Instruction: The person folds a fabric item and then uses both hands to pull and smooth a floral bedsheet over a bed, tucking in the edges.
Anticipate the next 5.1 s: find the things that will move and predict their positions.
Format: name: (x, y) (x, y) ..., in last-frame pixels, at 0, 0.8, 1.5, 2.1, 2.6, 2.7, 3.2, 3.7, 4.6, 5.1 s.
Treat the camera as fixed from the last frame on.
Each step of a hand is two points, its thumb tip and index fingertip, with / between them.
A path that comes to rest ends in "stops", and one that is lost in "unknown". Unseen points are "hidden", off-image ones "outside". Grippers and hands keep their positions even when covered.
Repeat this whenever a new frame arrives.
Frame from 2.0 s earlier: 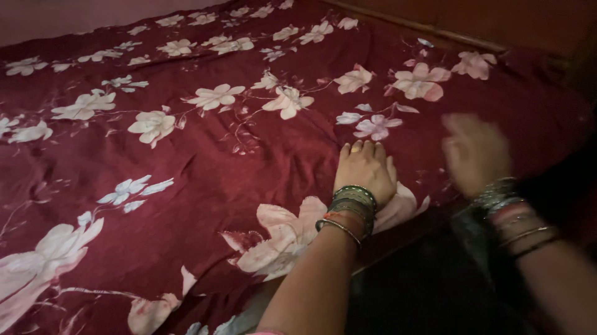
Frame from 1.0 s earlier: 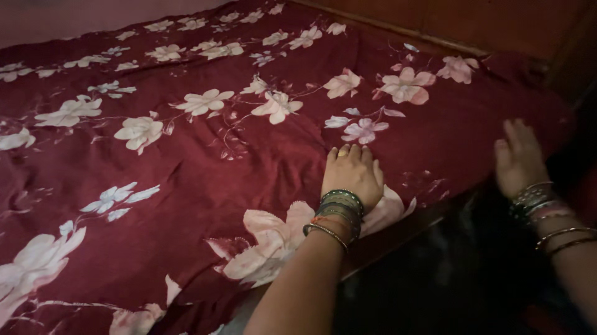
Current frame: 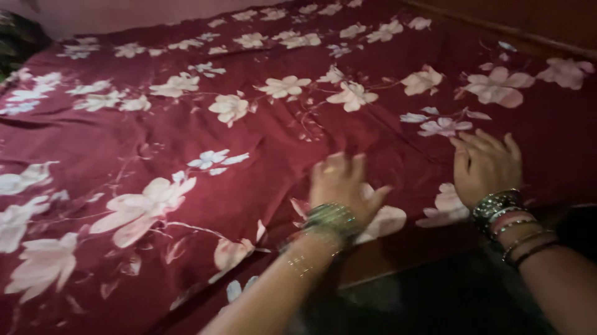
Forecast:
maroon floral bedsheet: (261, 121) (172, 148) (154, 151) (102, 179) (99, 175) (90, 172) (91, 157) (84, 176) (58, 194) (41, 186)
left hand: (385, 190)/(355, 156) (257, 213)/(227, 178) (217, 263)/(231, 232) (182, 298)/(172, 282) (121, 282)/(130, 269) (97, 270)/(104, 255) (83, 244)/(95, 228) (47, 258)/(65, 231) (93, 239)/(67, 221) (142, 233)/(122, 212)
right hand: (462, 150)/(454, 140) (297, 175)/(299, 159) (295, 181)/(297, 161) (227, 280)/(213, 263) (212, 258)/(211, 241) (205, 252)/(204, 231) (218, 246)/(206, 214) (215, 292)/(200, 253) (213, 270)/(216, 254) (147, 219)/(139, 193)

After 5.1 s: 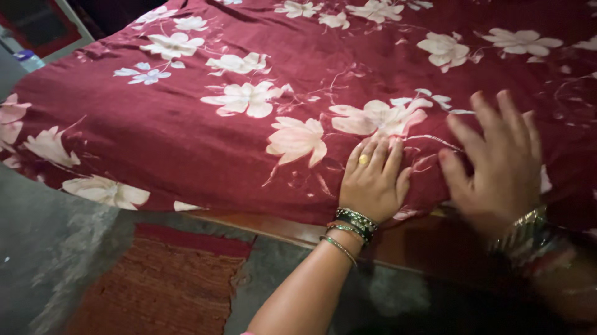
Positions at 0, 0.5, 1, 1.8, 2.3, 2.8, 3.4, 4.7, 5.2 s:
maroon floral bedsheet: (345, 82) (358, 65) (374, 62) (354, 55) (320, 69) (282, 76) (236, 80) (222, 88) (212, 86)
left hand: (408, 168)/(397, 138) (469, 139)/(457, 111) (257, 136)/(244, 117) (205, 151)/(196, 126) (208, 154)/(197, 128) (200, 161)/(185, 131) (177, 187)/(160, 152) (44, 149)/(75, 157) (105, 170)/(111, 177)
right hand: (446, 159)/(453, 128) (451, 146)/(457, 122) (459, 143)/(457, 122) (446, 139)/(443, 121) (324, 160)/(343, 119) (308, 158)/(320, 117) (210, 194)/(212, 133) (208, 188)/(192, 136) (205, 184)/(190, 135)

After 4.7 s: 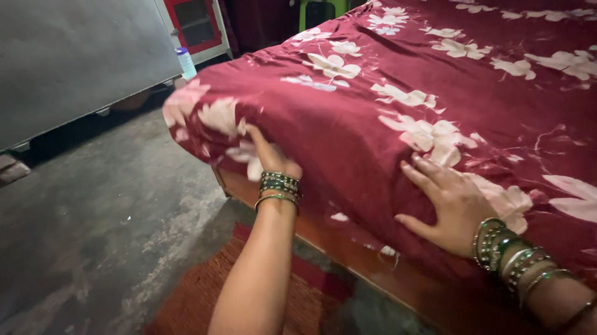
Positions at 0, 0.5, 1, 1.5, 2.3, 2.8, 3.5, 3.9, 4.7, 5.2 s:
maroon floral bedsheet: (438, 121) (424, 116) (406, 111) (417, 114) (448, 128) (455, 134) (492, 116) (497, 125) (527, 140) (518, 135)
left hand: (246, 135)/(248, 144) (273, 164)/(270, 170) (299, 165)/(311, 144) (309, 173)/(319, 168) (328, 175)/(357, 155) (336, 197)/(350, 196) (380, 168)/(398, 165) (367, 194)/(390, 180) (496, 223)/(467, 198) (550, 249)/(541, 205)
right hand: (401, 219)/(402, 163) (404, 215)/(404, 162) (404, 208)/(407, 157) (406, 222)/(413, 174) (476, 270)/(471, 199) (478, 317)/(478, 290) outside/(547, 272) outside/(544, 276) outside (582, 255)/outside

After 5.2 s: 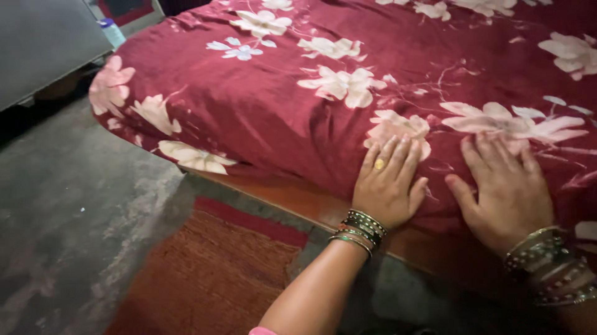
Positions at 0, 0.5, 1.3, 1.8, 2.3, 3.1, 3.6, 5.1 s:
maroon floral bedsheet: (396, 79) (403, 72) (356, 42) (239, 12) outside outside (214, 27) (225, 21)
left hand: (425, 178)/(416, 141) (269, 130)/(254, 102) (223, 67)/(214, 56) (133, 34)/(118, 20) (117, 17)/(98, 1) (92, 32)/(56, 22) (95, 61)/(109, 69) (115, 82)/(134, 86)
right hand: (449, 179)/(469, 139) (430, 210)/(459, 148) (317, 169)/(298, 104) (151, 61)/(149, 33) (146, 40)/(140, 14) (160, 53)/(152, 31) (166, 52)/(162, 29) (150, 91)/(137, 46)

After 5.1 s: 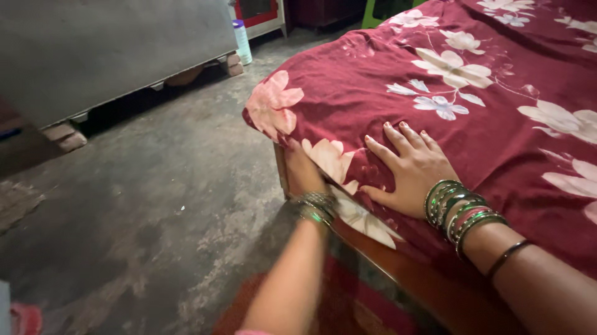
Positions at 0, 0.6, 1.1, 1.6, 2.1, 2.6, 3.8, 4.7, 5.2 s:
maroon floral bedsheet: (485, 126) (519, 148) (524, 163) (511, 155) (504, 142) (516, 141) outside outside outside
left hand: (293, 144)/(302, 147) (335, 164)/(366, 155) (328, 172)/(359, 153) (335, 170)/(364, 170) (318, 152)/(338, 151) (472, 220)/(473, 183) (505, 169)/(483, 144) outside outside
right hand: (365, 191)/(369, 135) (445, 280)/(433, 234) (476, 280)/(445, 241) (453, 286)/(428, 239) (451, 279)/(427, 231) (520, 215)/(533, 193) (538, 252)/(576, 209) outside outside

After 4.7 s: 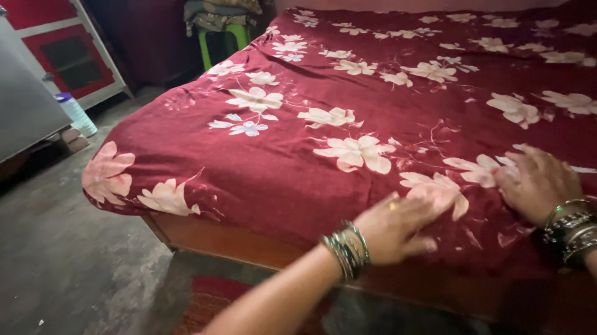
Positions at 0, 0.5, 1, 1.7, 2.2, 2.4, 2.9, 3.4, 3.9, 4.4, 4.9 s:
maroon floral bedsheet: (401, 107) (412, 111) (445, 113) (460, 108) (447, 107) (436, 109) (428, 115) (416, 113) stops
left hand: (437, 246)/(444, 204) (387, 152)/(377, 139) (519, 263)/(523, 219) (523, 226)/(524, 197) (349, 151)/(347, 144) (435, 195)/(439, 167) (415, 236)/(446, 221) (418, 243)/(442, 217) (451, 236)/(435, 193) (267, 168)/(253, 162) (327, 170)/(320, 161)
right hand: (486, 181)/(506, 188) (495, 187)/(495, 176) (583, 184)/(594, 176) (586, 206)/outside (579, 205)/(594, 186) (577, 204)/(592, 185) (461, 267)/(456, 220) (470, 261)/(455, 217) (439, 194)/(442, 175) (440, 191)/(442, 170) (452, 191)/(446, 171)

